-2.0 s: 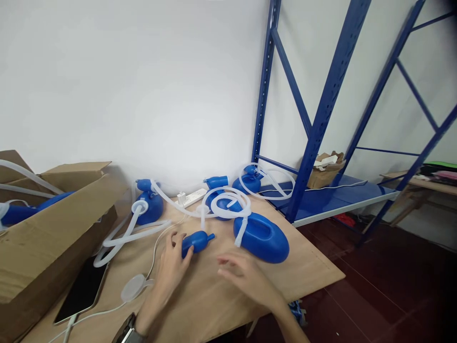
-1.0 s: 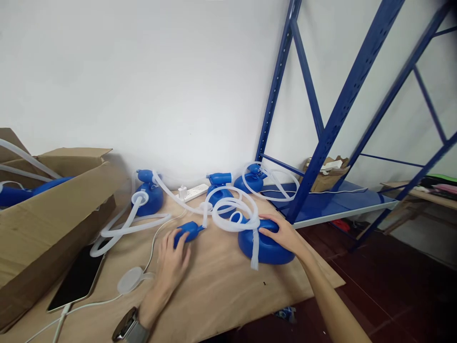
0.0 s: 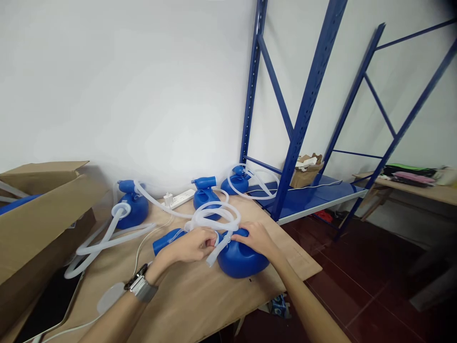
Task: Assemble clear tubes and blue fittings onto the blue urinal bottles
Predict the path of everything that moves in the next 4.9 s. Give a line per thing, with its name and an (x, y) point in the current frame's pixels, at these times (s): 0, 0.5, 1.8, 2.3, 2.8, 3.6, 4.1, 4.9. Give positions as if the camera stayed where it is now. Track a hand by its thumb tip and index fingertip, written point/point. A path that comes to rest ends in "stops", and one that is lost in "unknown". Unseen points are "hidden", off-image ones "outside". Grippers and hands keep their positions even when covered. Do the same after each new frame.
large blue urinal bottle: (242, 254) (241, 255) (245, 245) stops
blue funnel fitting with handle: (168, 241) (168, 241) (168, 241) (162, 246) (166, 245) (158, 261) (163, 246) (175, 241)
white plastic ring: (215, 238) (214, 240) (121, 285) (129, 269) (150, 249) (142, 265) (150, 253) (160, 239)
white plastic ring: (150, 270) (150, 270) (150, 270) (150, 270) (150, 270) (150, 270) (150, 270) (184, 253)
left hand: (211, 249)/(207, 250) (210, 252)/(211, 254) (125, 292)/(116, 305) (133, 273)/(128, 271) (151, 250)/(152, 235) (157, 258)/(153, 232) (153, 239)/(151, 222) (188, 256)/(191, 246)
right hand: (230, 235)/(236, 235) (230, 235)/(235, 235) (246, 217)/(243, 216) (168, 258)/(158, 235) (158, 259)/(159, 235) (149, 274)/(152, 249) (158, 257)/(161, 235) (243, 239)/(242, 223)

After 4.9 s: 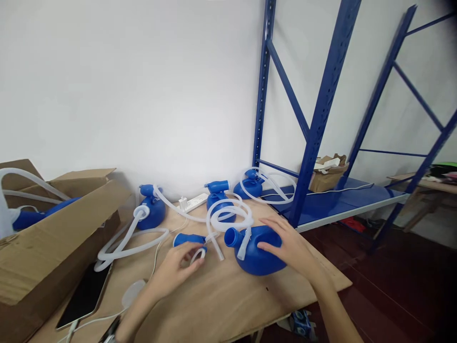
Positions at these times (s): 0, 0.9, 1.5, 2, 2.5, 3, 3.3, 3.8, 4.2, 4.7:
blue funnel fitting with handle: (189, 242) (189, 242) (189, 242) (189, 242) (189, 242) (179, 254) (176, 262) (178, 261) (181, 262) (184, 268)
white plastic ring: (199, 255) (236, 240) (236, 244) (229, 236) stops
translucent round lid with strap: (133, 293) (133, 293) (133, 293) (143, 281) (153, 268) (159, 251) hidden hidden hidden hidden
left hand: (203, 259)/(205, 249) (242, 240)/(245, 235) (246, 242)/(246, 236) (153, 289)/(159, 273) (158, 266)/(161, 252) (161, 246)/(167, 243) (157, 250)/(167, 242) (170, 244)/(170, 251) (170, 255)/(172, 260) (176, 263)/(182, 258)
right hand: (258, 245)/(256, 227) (257, 238)/(259, 228) (258, 240)/(260, 225) (274, 225)/(267, 222) (219, 271)/(214, 235) (190, 262)/(178, 247) (190, 266)/(173, 257) (181, 271)/(177, 254) (185, 253)/(187, 242) (184, 258)/(184, 260)

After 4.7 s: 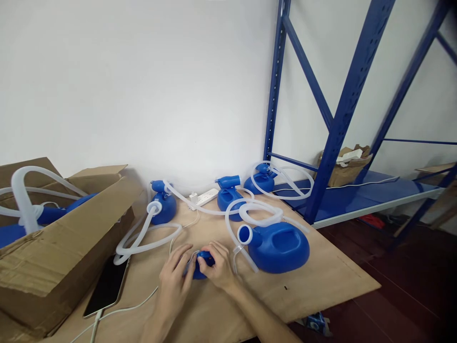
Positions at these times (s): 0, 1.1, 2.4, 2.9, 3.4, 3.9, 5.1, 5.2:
blue funnel fitting with handle: (200, 265) (197, 269) (197, 277) (206, 272) (206, 278) (180, 260) (161, 292) (160, 291)
white plastic ring: hidden hidden hidden hidden hidden (161, 259) (136, 302) (135, 301)
translucent round lid with strap: hidden hidden hidden (188, 279) (192, 277) (154, 262) (127, 307) (127, 305)
left hand: (191, 260)/(197, 255) (192, 262)/(195, 267) (204, 276)/(196, 248) (180, 279)/(181, 246) (205, 287)/(197, 255) (172, 255)/(167, 241) (151, 283)/(145, 271) (150, 282)/(144, 271)
right hand: (199, 255)/(199, 257) (198, 258)/(199, 263) (199, 251)/(198, 264) (208, 238)/(205, 253) (207, 236)/(202, 244) (246, 264)/(239, 259) (281, 209)/(284, 206) (279, 207)/(280, 202)

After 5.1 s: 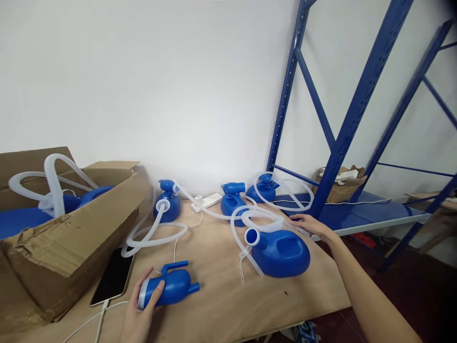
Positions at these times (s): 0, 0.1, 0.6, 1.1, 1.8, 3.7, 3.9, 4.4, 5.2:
blue funnel fitting with handle: (169, 287) (168, 285) (175, 270) (154, 292) (154, 304) (169, 294) (167, 295) (168, 295) (173, 294)
coiled clear tube with end cap: (260, 219) (257, 217) (212, 240) (194, 247) (217, 251) (218, 246) stops
white plastic ring: (144, 294) (143, 293) (147, 287) (119, 319) (109, 334) (137, 322) (135, 323) (136, 325) (143, 325)
translucent round lid with strap: (141, 295) (141, 294) (144, 289) (116, 322) (106, 337) (134, 325) (132, 326) (134, 327) (140, 328)
left hand: (162, 276)/(152, 266) (162, 275)/(152, 266) (160, 270)/(147, 258) (143, 292)/(127, 291) (149, 307)/(122, 303) (164, 295)/(145, 295) (161, 296)/(142, 296) (163, 299)/(145, 296) (167, 300)/(149, 297)
right hand: (284, 217)/(287, 215) (283, 216)/(283, 211) (226, 245)/(221, 239) (196, 267)/(195, 262) (195, 297)/(197, 279) (232, 255)/(226, 259) (236, 253)/(229, 261) (234, 253)/(231, 271) (213, 271)/(209, 289)

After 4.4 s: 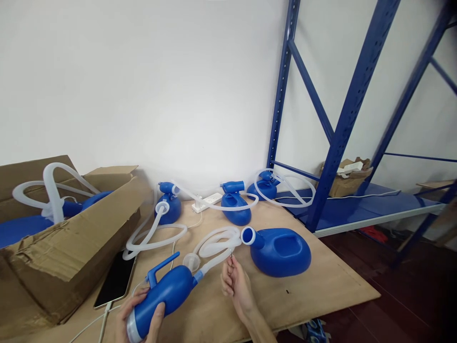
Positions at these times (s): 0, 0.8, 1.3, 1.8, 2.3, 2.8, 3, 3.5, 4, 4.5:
blue funnel fitting with handle: (166, 296) (171, 295) (170, 298) (173, 300) (176, 303) (173, 303) (171, 305) (170, 300) (177, 301) (170, 298)
white plastic ring: (134, 326) (140, 327) (139, 330) (143, 334) (147, 339) (143, 339) (141, 341) (142, 326) (151, 340) (141, 325)
translucent round lid with strap: (132, 329) (138, 330) (137, 333) (141, 338) (145, 342) (141, 342) outside (139, 330) outside (138, 327)
right hand: (231, 253)/(230, 271) (210, 271)/(208, 289) (204, 279)/(203, 290) (206, 283)/(205, 290) (212, 279)/(211, 302) (209, 282)/(202, 295) (210, 286)/(205, 274) (206, 286)/(200, 271) (211, 283)/(208, 271) (203, 281)/(193, 281)

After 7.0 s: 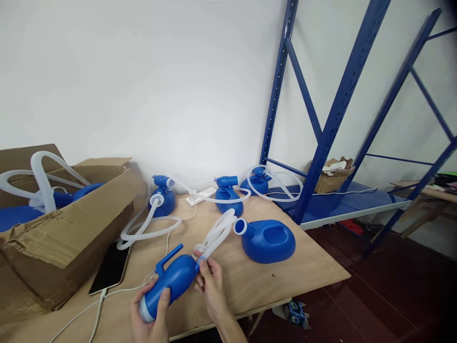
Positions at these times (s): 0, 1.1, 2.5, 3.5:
blue funnel fitting with handle: (172, 282) (169, 252) (179, 241) (179, 241)
coiled clear tube with end cap: (219, 232) (202, 213) (232, 214) (220, 217)
white plastic ring: (146, 309) hidden (168, 248) (168, 248)
translucent round lid with strap: (144, 311) hidden (167, 249) (167, 249)
left hand: (163, 286)/(150, 288) (173, 256)/(163, 245) (246, 231)/(230, 223) (249, 223)/(245, 229)
right hand: (202, 258)/(190, 257) (213, 229)/(209, 226) (256, 220)/(261, 224) (252, 226)/(261, 227)

